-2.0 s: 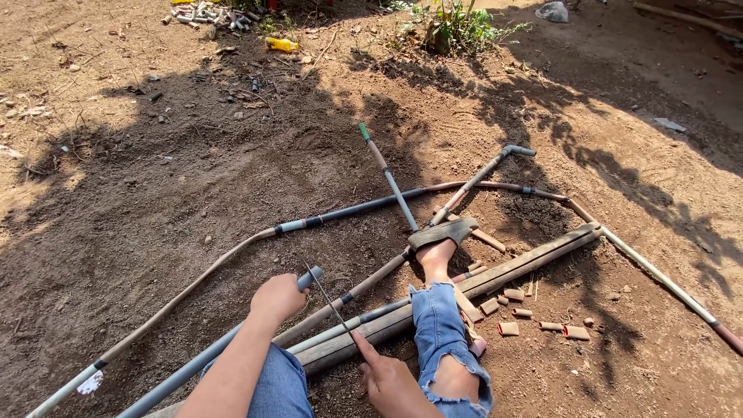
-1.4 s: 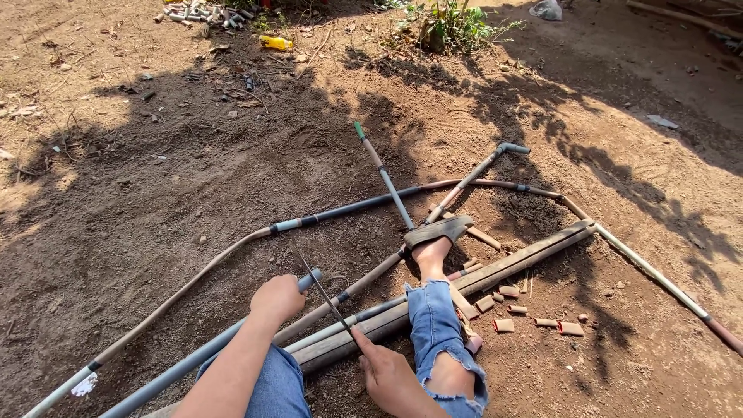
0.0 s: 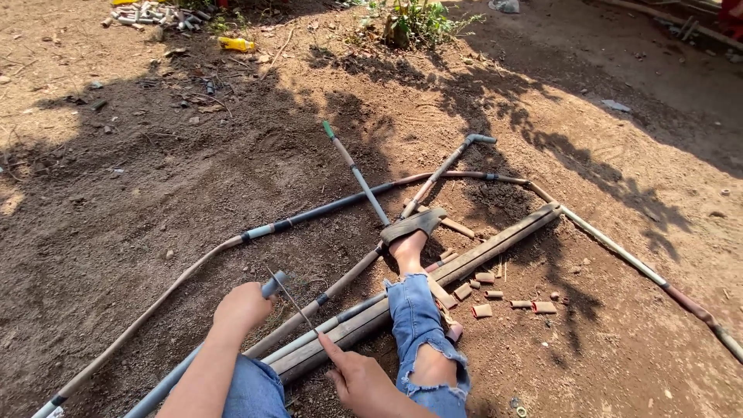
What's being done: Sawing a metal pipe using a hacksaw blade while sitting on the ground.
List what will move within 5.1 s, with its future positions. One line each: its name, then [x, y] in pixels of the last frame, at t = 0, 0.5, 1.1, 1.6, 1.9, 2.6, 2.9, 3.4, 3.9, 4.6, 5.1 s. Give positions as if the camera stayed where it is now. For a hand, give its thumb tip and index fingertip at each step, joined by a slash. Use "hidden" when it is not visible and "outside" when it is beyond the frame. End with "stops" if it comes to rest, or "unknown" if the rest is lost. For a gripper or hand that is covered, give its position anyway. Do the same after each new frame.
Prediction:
gray-blue straight pipe: [183, 368] [190, 362] [184, 370] [180, 376] [167, 379] [169, 387] [168, 378] [170, 384] [172, 380] [167, 384] [177, 378]
hacksaw blade with black grip: [297, 308] [300, 308] [292, 294] [295, 309] [302, 303] [305, 304] [302, 312] [299, 314] [293, 294] stops
left hand: [268, 300]/[265, 313] [275, 311]/[270, 317] [275, 308]/[270, 312] [266, 303]/[262, 310] [280, 311]/[276, 314] [275, 298]/[270, 303] [269, 297]/[264, 306] [268, 302]/[262, 312] [275, 308]/[273, 311] [292, 317]/[285, 317] [273, 308]/[272, 312]
right hand: [333, 376]/[322, 333] [331, 370]/[321, 332] [329, 371]/[320, 329] [334, 383]/[323, 339] [330, 379]/[324, 332] [337, 378]/[330, 333] [338, 387]/[331, 343] [333, 384]/[323, 340] [336, 364]/[321, 327] stops

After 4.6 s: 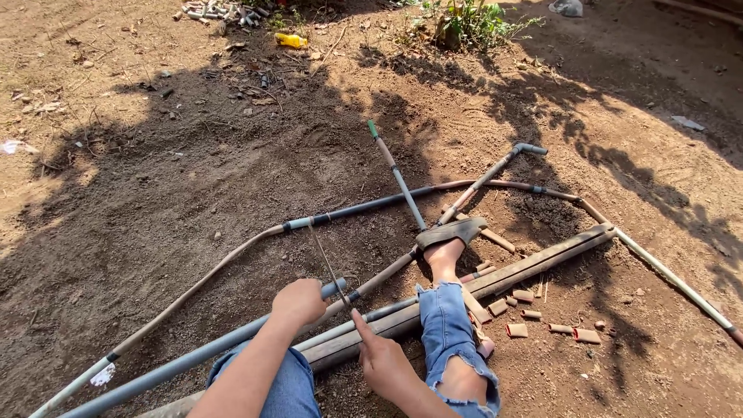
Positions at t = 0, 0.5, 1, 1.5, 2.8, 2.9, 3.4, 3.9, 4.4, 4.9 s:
gray-blue straight pipe: [207, 352] [215, 347] [216, 346] [209, 344] [219, 338] [216, 339] [219, 339] [218, 340] [220, 348] [215, 352]
hacksaw blade with black grip: [334, 279] [329, 280] [330, 293] [337, 283] outside outside outside outside [455, 239] [391, 277]
left hand: [323, 304]/[317, 303] [307, 293]/[305, 297] [302, 284]/[297, 289] [320, 297]/[314, 298] [307, 294]/[298, 294] [305, 293]/[296, 293] [305, 294]/[297, 295] [303, 297]/[296, 298] [314, 299]/[305, 306] [320, 289]/[306, 300]
right hand: [365, 351]/[355, 312] [363, 355]/[352, 316] [368, 362]/[354, 321] [367, 348]/[355, 308] [464, 226]/[449, 208] [460, 217]/[443, 203] [466, 224]/[449, 208] [464, 222]/[448, 207] [390, 341]/[376, 325] [382, 374]/[373, 359]

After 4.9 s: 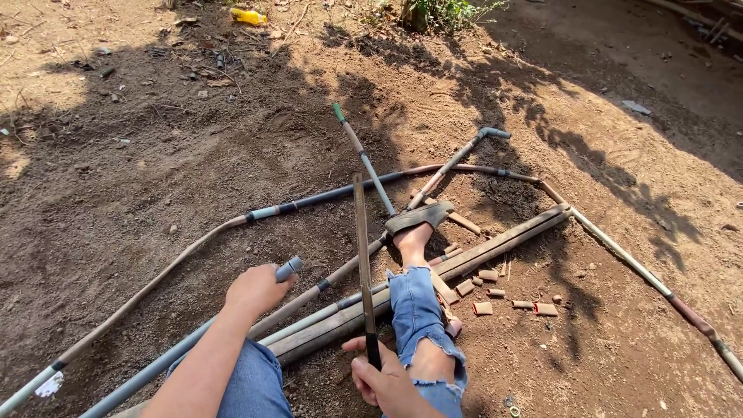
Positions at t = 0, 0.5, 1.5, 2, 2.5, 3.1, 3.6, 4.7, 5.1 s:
gray-blue straight pipe: [180, 348] [183, 350] [191, 332] [177, 331] [170, 337] [186, 320] [176, 344] [148, 363] [152, 358]
hacksaw blade with black grip: [365, 265] [352, 279] [336, 276] [338, 273] [339, 274] [339, 274] [338, 276] [328, 297] [321, 282]
left hand: [292, 279]/[278, 291] [292, 259]/[277, 283] [308, 258]/[298, 247] [309, 254]/[291, 258] [308, 258]/[299, 245] [303, 252]/[298, 238] [305, 259]/[299, 244] [300, 263]/[294, 275] [295, 262]/[288, 272]
right hand: [357, 361]/[347, 347] [353, 372]/[343, 353] [364, 358]/[354, 334] stops

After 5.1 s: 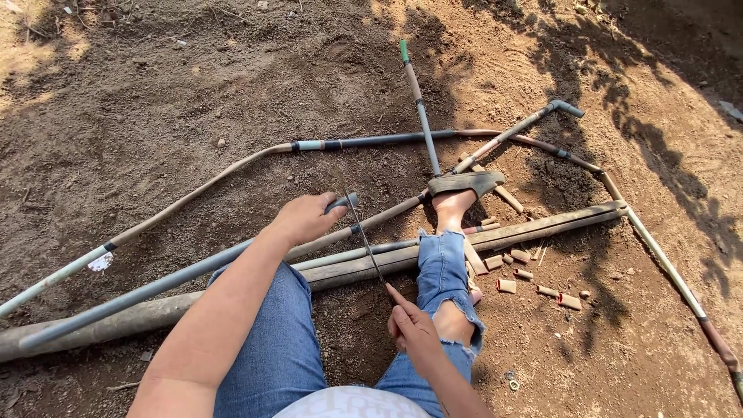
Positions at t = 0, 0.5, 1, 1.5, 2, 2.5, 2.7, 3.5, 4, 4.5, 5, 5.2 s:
gray-blue straight pipe: [197, 269] [195, 272] [175, 259] [180, 256] [180, 263] [181, 267] [176, 265] [199, 266] [206, 268] [204, 267] [192, 265] [203, 268]
hacksaw blade with black grip: [362, 232] [364, 238] [358, 225] [357, 219] [357, 240] [351, 233] [350, 236] [346, 239] [352, 249] [350, 245] [344, 231] [344, 231]
left hand: [342, 207]/[331, 216] [341, 213]/[329, 225] [346, 233]/[333, 230] [344, 231]/[330, 229] [337, 228]/[325, 235] [330, 225]/[323, 227] [327, 224]/[316, 228] [325, 219]/[316, 224] [325, 216]/[312, 225] [322, 212]/[309, 225] [326, 230]/[315, 232] [326, 224]/[315, 230]
right hand: [395, 309]/[388, 286] [392, 303]/[384, 282] [381, 289]/[373, 270] [379, 284]/[371, 265] [380, 294]/[373, 275] [372, 291]/[366, 271] [372, 290]/[364, 271] [372, 294]/[364, 274] [379, 306]/[370, 286] [377, 301]/[368, 283] [370, 289]/[362, 269] [371, 288]/[362, 266]

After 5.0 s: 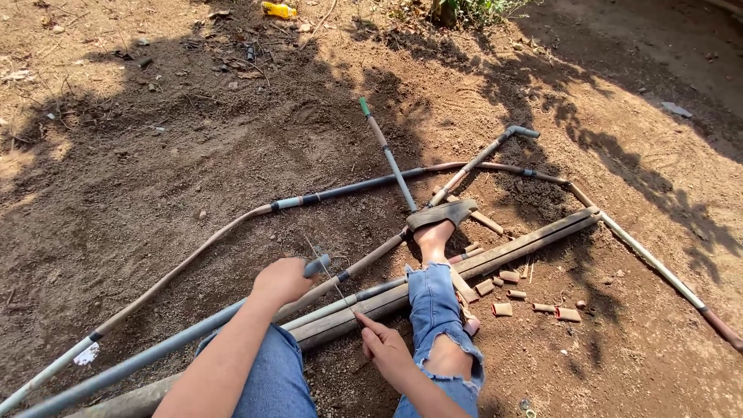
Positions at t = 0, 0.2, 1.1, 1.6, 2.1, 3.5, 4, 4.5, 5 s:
gray-blue straight pipe: [182, 339] [193, 340] [197, 335] [193, 339] [189, 342] [185, 342] [188, 345] [187, 344] [179, 341]
hacksaw blade with black grip: [331, 279] [331, 278] [333, 278] [337, 295] stops
left hand: [313, 280]/[303, 285] [312, 274]/[303, 282] [311, 276]/[303, 285] [308, 273]/[297, 282] [307, 278]/[304, 283] [310, 269]/[301, 276] [306, 260]/[299, 272] [303, 268]/[296, 279] [305, 278]/[297, 284]
right hand: [365, 333]/[355, 314] [365, 332]/[354, 311] [363, 331]/[352, 311] [368, 345]/[357, 325] [366, 342]/[356, 323] [370, 343]/[361, 322] [375, 348]/[364, 326] [379, 347]/[368, 328] [373, 342]/[361, 325]

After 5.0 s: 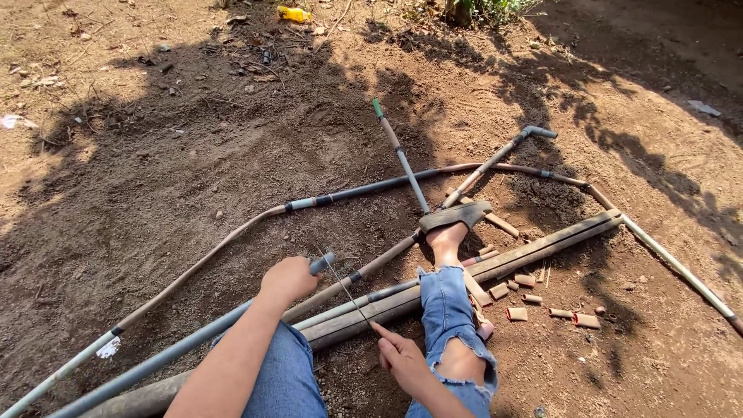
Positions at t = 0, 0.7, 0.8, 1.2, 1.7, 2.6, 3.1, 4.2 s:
gray-blue straight pipe: [194, 339] [197, 338] [201, 337] [208, 334] [213, 333] [197, 338] [204, 343] [203, 336]
right hand: [382, 342]/[371, 325] [370, 331]/[361, 315] [373, 343]/[361, 325] [378, 347]/[366, 329] [382, 350]/[370, 331] [367, 335]/[359, 319] [370, 337]/[360, 321] [373, 349]/[362, 333]

